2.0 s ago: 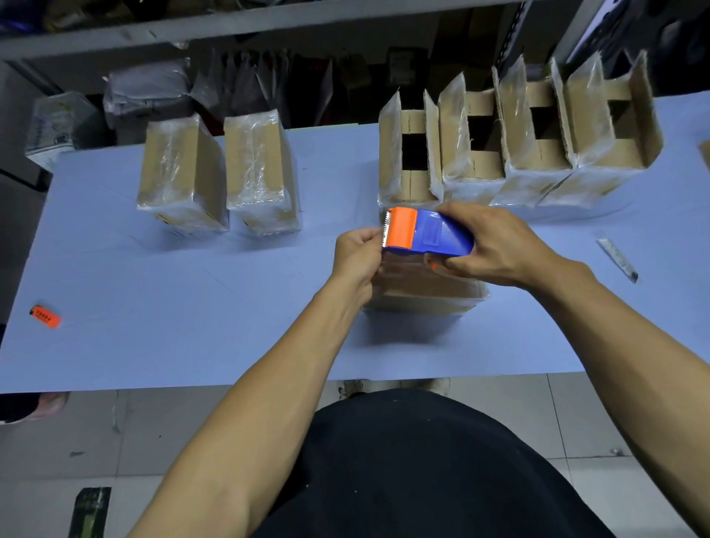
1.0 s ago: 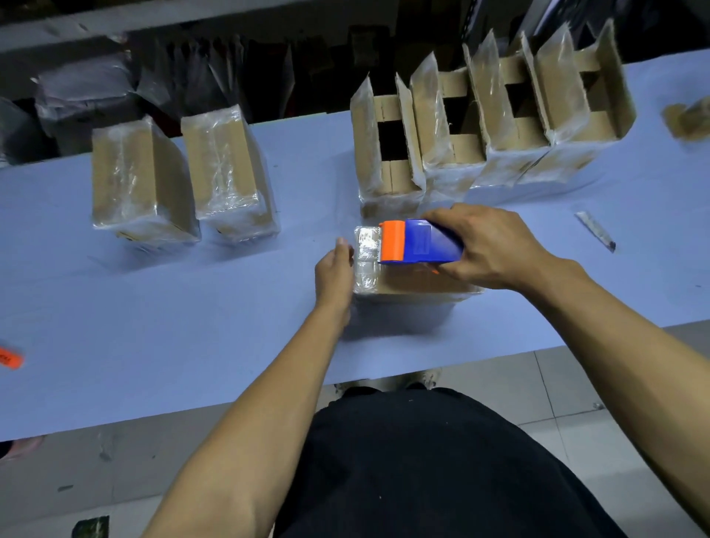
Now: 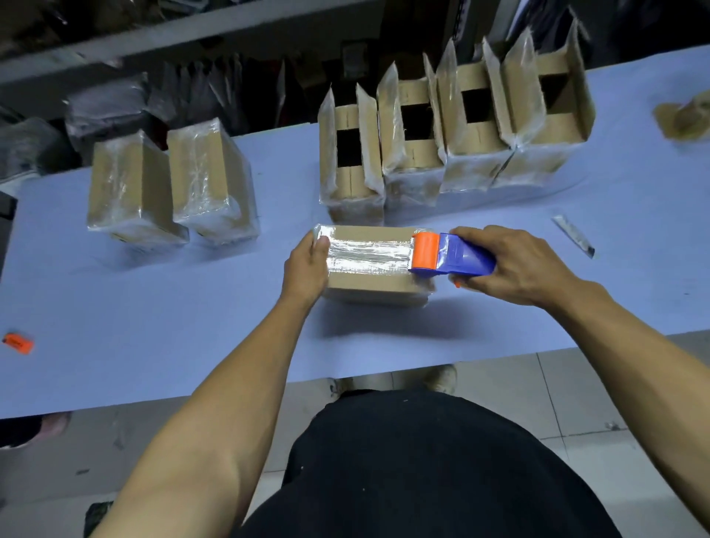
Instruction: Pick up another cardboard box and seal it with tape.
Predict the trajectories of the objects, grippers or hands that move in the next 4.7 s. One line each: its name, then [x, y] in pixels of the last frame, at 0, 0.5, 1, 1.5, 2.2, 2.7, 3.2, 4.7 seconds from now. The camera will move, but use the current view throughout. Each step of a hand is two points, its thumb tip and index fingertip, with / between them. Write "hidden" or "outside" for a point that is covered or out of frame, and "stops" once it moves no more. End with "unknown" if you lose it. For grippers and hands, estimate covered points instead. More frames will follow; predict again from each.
blue and orange tape dispenser: [447, 254] [450, 254] [463, 265] [458, 255] [462, 207] [457, 206] [457, 203] [488, 257]
small cardboard box: [375, 263] [384, 260] [392, 258] [401, 288] [417, 311] [417, 311] [417, 311] [413, 307]
left hand: [323, 238]/[322, 231] [394, 253]/[381, 214] [406, 245]/[387, 225] [400, 246]/[375, 237] [408, 198]/[410, 204] [410, 192]/[423, 206] [391, 197]/[412, 210] [419, 240]/[408, 257]
right hand: [456, 277]/[450, 234] [456, 278]/[454, 230] [485, 281]/[476, 259] [478, 271]/[476, 248] [461, 237]/[473, 189] [453, 235]/[463, 183] [452, 234]/[459, 178] [491, 283]/[493, 241]

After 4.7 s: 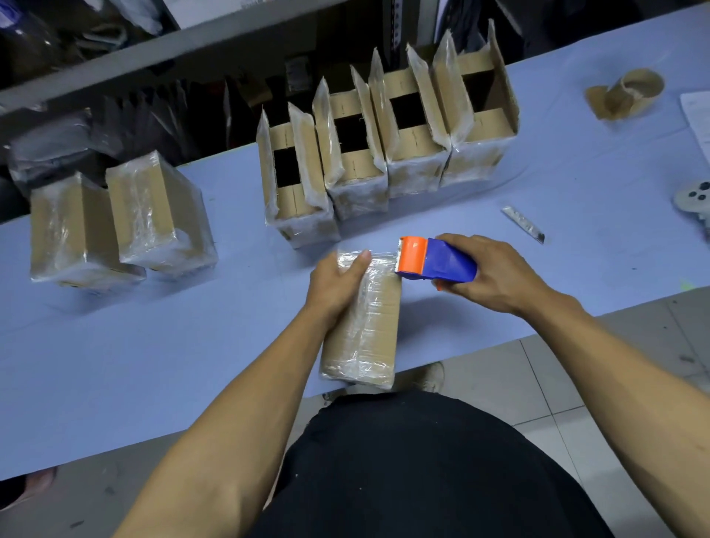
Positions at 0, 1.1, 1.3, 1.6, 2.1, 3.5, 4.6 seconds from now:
blue and orange tape dispenser: [433, 261] [409, 256] [414, 259] [414, 259] [414, 259] [414, 259] [372, 229]
small cardboard box: [363, 321] [352, 336] [353, 338] [346, 340] [313, 308] [322, 317] [325, 334]
left hand: [366, 251]/[360, 268] [340, 267]/[337, 276] [332, 269]/[321, 271] [321, 266]/[327, 275] [286, 253]/[277, 237] [301, 304]/[302, 304] [307, 235]/[312, 232]
right hand: [439, 285]/[437, 244] [411, 287]/[406, 250] [388, 268]/[373, 270] [360, 256]/[361, 281] [316, 254]/[324, 249] [351, 258]/[353, 265] [369, 258]/[387, 230]

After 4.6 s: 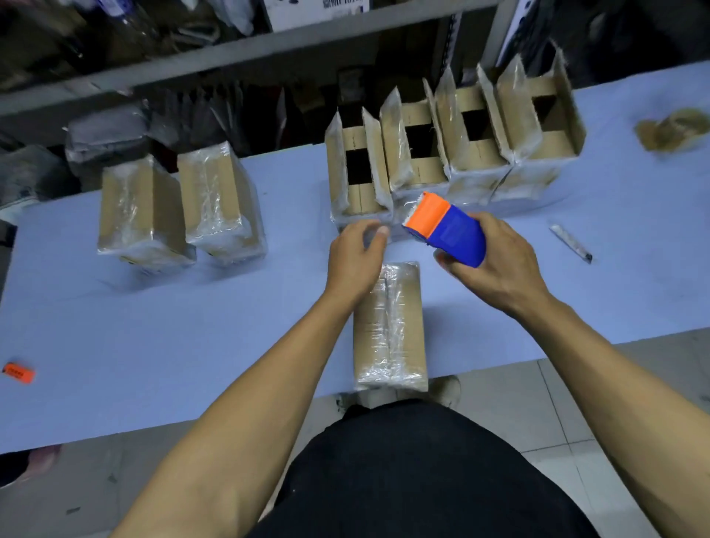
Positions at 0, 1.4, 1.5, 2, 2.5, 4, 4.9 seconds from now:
blue and orange tape dispenser: [446, 228] [442, 263] [441, 263] [478, 267] [439, 266] [459, 271] [459, 271]
small cardboard box: [389, 326] [382, 322] [381, 322] [386, 321] [388, 324] [344, 297] [325, 293]
left hand: [382, 229]/[384, 227] [356, 264]/[348, 277] [347, 262]/[350, 280] [375, 253]/[375, 277] [385, 257]/[381, 274] [309, 255]/[293, 246] [319, 303]/[304, 280]
right hand: [443, 256]/[462, 230] [447, 289]/[453, 260] [446, 290]/[454, 261] [489, 288]/[492, 260] [463, 276]/[457, 253] [350, 246]/[349, 243] [353, 282]/[343, 274]

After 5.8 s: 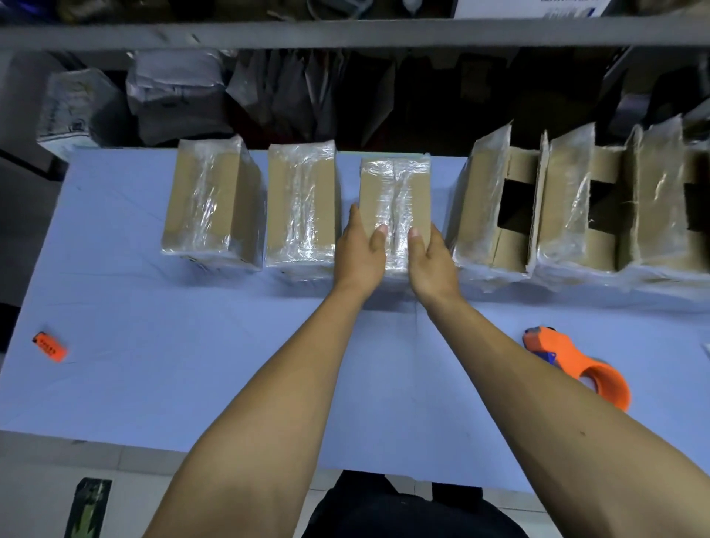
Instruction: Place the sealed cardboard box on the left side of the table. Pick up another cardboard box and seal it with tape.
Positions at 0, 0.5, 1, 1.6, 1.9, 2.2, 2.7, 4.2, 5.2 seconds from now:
blue and orange tape dispenser: [577, 365] [577, 365] [577, 365] [577, 365] [577, 365] [577, 365] [585, 378] [496, 329] [499, 339]
small cardboard box: [395, 213] [377, 216] stops
small cardboard box: [499, 207] [499, 207] [501, 224] [482, 271] [469, 298] [452, 359] [466, 366] [520, 437] [520, 437]
left hand: [379, 224]/[352, 202] [384, 218]/[377, 187] [468, 269]/[481, 225] [480, 303]/[454, 280] [459, 329]/[446, 302] [425, 365]/[415, 324] [425, 338]/[383, 300] [408, 327]/[420, 333] [397, 355]/[404, 357]
right hand: [415, 229]/[422, 222] [464, 305]/[464, 291] [543, 311]/[537, 297] [500, 304]/[499, 288] [500, 310]/[511, 304] [489, 318]/[504, 319] [565, 338]/[555, 355] [545, 422]/[543, 363] [545, 420]/[542, 373]

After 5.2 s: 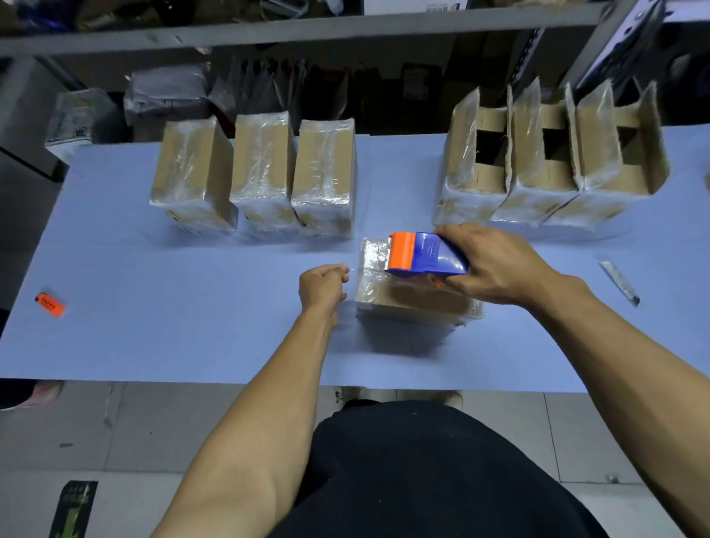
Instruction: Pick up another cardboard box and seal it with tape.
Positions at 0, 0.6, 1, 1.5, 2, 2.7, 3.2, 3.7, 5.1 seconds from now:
blue and orange tape dispenser: [424, 255] [418, 255] [434, 265] [499, 281] [513, 285] [546, 301] [513, 296] [498, 295] [532, 244]
small cardboard box: [416, 288] [418, 285] [425, 287] [432, 281] [444, 279] [455, 276] [453, 276] [437, 282] [471, 342]
left hand: [341, 270]/[346, 270] [353, 241]/[371, 254] [367, 248]/[381, 257] [372, 248]/[376, 257] [398, 251]/[387, 227] [467, 262]/[458, 250] [470, 264]/[459, 255] [464, 265]/[452, 254] [484, 235]/[491, 238]
right hand: [435, 275]/[433, 244] [422, 275]/[423, 242] [447, 283]/[444, 255] [509, 303]/[502, 264] [522, 308]/[520, 266] [553, 323]/[551, 287] [538, 313]/[528, 291] [513, 306]/[509, 287] [522, 271]/[541, 227]

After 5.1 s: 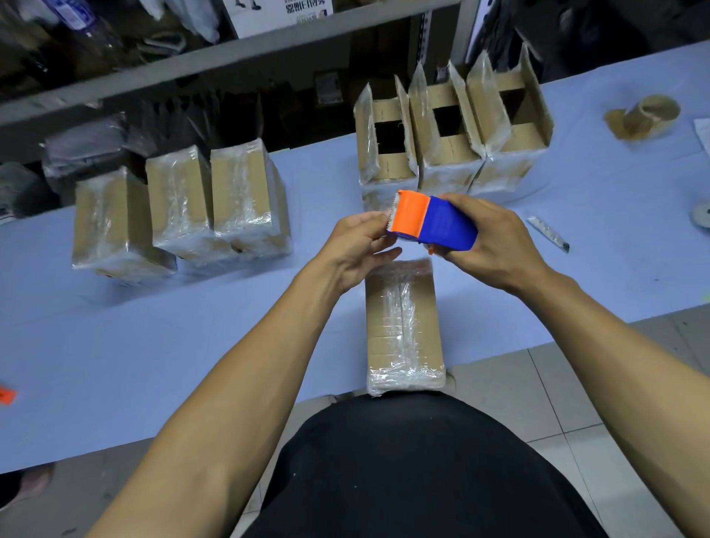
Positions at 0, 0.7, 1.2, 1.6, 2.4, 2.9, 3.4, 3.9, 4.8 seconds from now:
blue and orange tape dispenser: [430, 221] [450, 236] [457, 255] [455, 255] [460, 254] [450, 251] [446, 261] stops
small cardboard box: [404, 326] [404, 326] [406, 324] [406, 319] [413, 313] [409, 317] [397, 324] [343, 267] [344, 260]
left hand: [392, 222]/[398, 224] [347, 231]/[351, 238] [373, 271]/[371, 284] [395, 248]/[381, 267] [393, 252]/[389, 266] [387, 256]/[361, 250] [366, 262]/[374, 273] [337, 227]/[342, 230] [334, 219]/[333, 212]
right hand: [432, 248]/[437, 203] [455, 261]/[457, 223] [463, 278]/[464, 243] [459, 278]/[458, 240] [483, 265]/[472, 244] [442, 287]/[440, 245] [407, 255]/[410, 278] [373, 222]/[370, 223] [365, 195]/[367, 194]

